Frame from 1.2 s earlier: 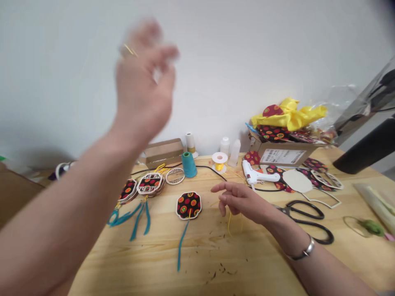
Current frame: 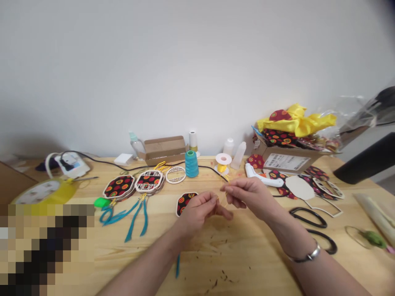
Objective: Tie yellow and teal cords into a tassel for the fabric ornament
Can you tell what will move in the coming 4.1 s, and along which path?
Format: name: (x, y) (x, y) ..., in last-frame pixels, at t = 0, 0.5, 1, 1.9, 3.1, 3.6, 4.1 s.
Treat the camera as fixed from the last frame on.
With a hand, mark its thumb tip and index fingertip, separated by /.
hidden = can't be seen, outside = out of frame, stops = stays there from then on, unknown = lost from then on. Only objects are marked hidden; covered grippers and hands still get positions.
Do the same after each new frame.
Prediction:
yellow cord: (222, 199) (226, 191) (227, 189) (230, 186) (232, 186) (234, 185) (216, 201)
left hand: (220, 196)/(222, 207) (221, 201)/(224, 210) (218, 200)/(221, 207) (217, 200)/(219, 207) (220, 203)/(222, 208) (223, 205)/(222, 212) (218, 205)/(220, 217)
right hand: (225, 189)/(224, 198) (236, 177)/(234, 184) (244, 171)/(244, 177) (247, 168)/(245, 172) (249, 164)/(253, 167) (252, 162)/(254, 167) (223, 201)/(211, 199)

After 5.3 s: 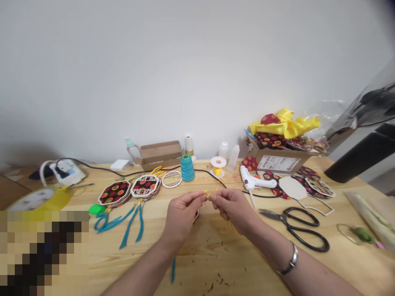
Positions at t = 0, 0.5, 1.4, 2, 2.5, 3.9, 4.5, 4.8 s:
yellow cord: (208, 196) (207, 195) (207, 200) (222, 196) (218, 205) (224, 229) (229, 245) (221, 290)
white spool of yellow cord: (218, 166) (218, 166) (218, 166) (218, 166) (220, 169) (227, 164) (267, 153) (253, 153)
left hand: (206, 196)/(206, 197) (208, 197)/(210, 198) (205, 195)/(206, 193) (217, 208)/(220, 209) (217, 209)/(219, 210) (235, 256)/(240, 259) (228, 260)/(236, 267) (225, 295)/outside
right hand: (210, 196)/(215, 206) (209, 198)/(215, 209) (211, 194)/(215, 203) (240, 162)/(239, 169) (219, 163)/(225, 162) (230, 154)/(234, 148) (275, 133)/(262, 143) unknown

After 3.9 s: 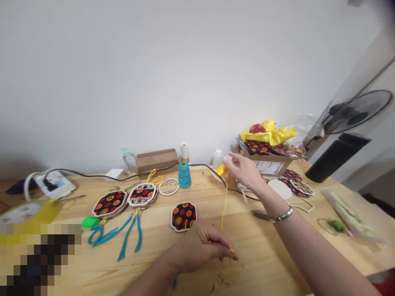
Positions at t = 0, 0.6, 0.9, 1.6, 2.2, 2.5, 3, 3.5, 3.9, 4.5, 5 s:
yellow cord: (223, 230) (228, 245) (224, 284) (230, 249) (220, 233) (218, 223) (220, 228) (215, 223) (214, 214) (217, 220) (213, 216)
white spool of yellow cord: (222, 169) (257, 159) (245, 159) (223, 160) (213, 169) (216, 170) stops
left hand: (234, 253)/(239, 256) (228, 259)/(236, 264) (228, 287)/(229, 292) outside (232, 258)/(232, 267) (213, 205)/(216, 213) (214, 208)/(217, 213) (217, 209)/(217, 218) (214, 207)/(218, 212) stops
right hand: (225, 161)/(228, 155) (262, 143)/(252, 151) unknown

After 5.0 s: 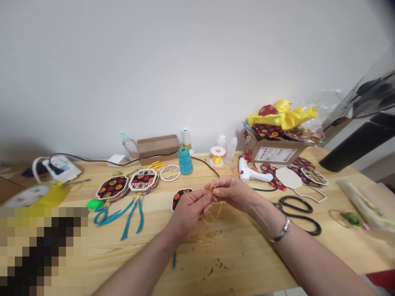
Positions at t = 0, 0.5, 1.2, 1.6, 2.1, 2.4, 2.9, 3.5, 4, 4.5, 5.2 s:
yellow cord: (212, 204) (213, 206) (220, 191) (225, 180) (213, 191) (213, 189) (209, 193) (212, 188) (211, 195) (225, 178) (231, 170)
left hand: (213, 194)/(216, 202) (214, 196)/(217, 205) (220, 201)/(222, 209) (217, 200)/(220, 202) (209, 194)/(212, 177) (211, 191)/(217, 189) (209, 190)/(214, 194) (212, 192)/(216, 197) (213, 193)/(217, 201) (212, 195)/(216, 197) (209, 193)/(209, 182)
right hand: (214, 193)/(207, 190) (212, 194)/(212, 196) (229, 165)/(230, 171) (237, 159)/(240, 166) (210, 187)/(213, 193) (209, 187)/(216, 197) (211, 182)/(210, 179) (216, 176)/(215, 179) (212, 186)/(217, 192) (239, 158)/(241, 165) (236, 161)/(239, 168)

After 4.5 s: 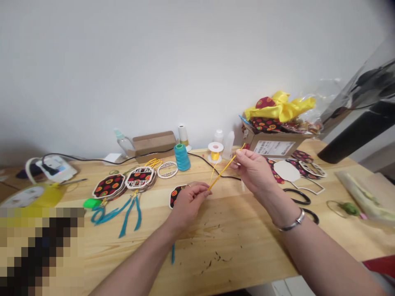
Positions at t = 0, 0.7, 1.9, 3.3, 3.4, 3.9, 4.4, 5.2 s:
yellow cord: (222, 173) (227, 164) (189, 181) (210, 174) (209, 173) (202, 179) (206, 179) (201, 180)
left hand: (210, 191)/(214, 192) (206, 188)/(206, 178) (190, 175)/(191, 174) (200, 186)/(205, 194) (200, 185)/(205, 193) (200, 185)/(205, 192) (199, 184)/(203, 189) (203, 184)/(208, 191)
right hand: (235, 152)/(238, 159) (232, 155)/(235, 162) (213, 200)/(188, 188) (221, 132)/(217, 134) (220, 133)/(215, 134) (207, 147)/(199, 149) (219, 132)/(217, 136) (204, 181)/(199, 181)

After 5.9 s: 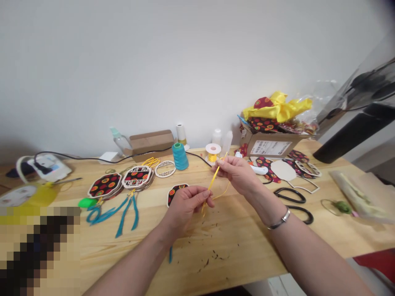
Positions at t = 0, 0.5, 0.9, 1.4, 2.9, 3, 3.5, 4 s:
yellow cord: (214, 178) (218, 175) (227, 172) (211, 190) (186, 181) (185, 180) (183, 178) (186, 181)
left hand: (210, 191)/(213, 196) (212, 193)/(215, 195) (212, 193)/(214, 187) (209, 190)/(214, 185) (183, 172)/(184, 170) stops
right hand: (217, 162)/(219, 168) (228, 153)/(229, 159) (225, 154)/(228, 161) (203, 182)/(211, 187) (199, 186)/(203, 195) (198, 187)/(202, 195) (200, 183)/(199, 185) (192, 197)/(187, 192)

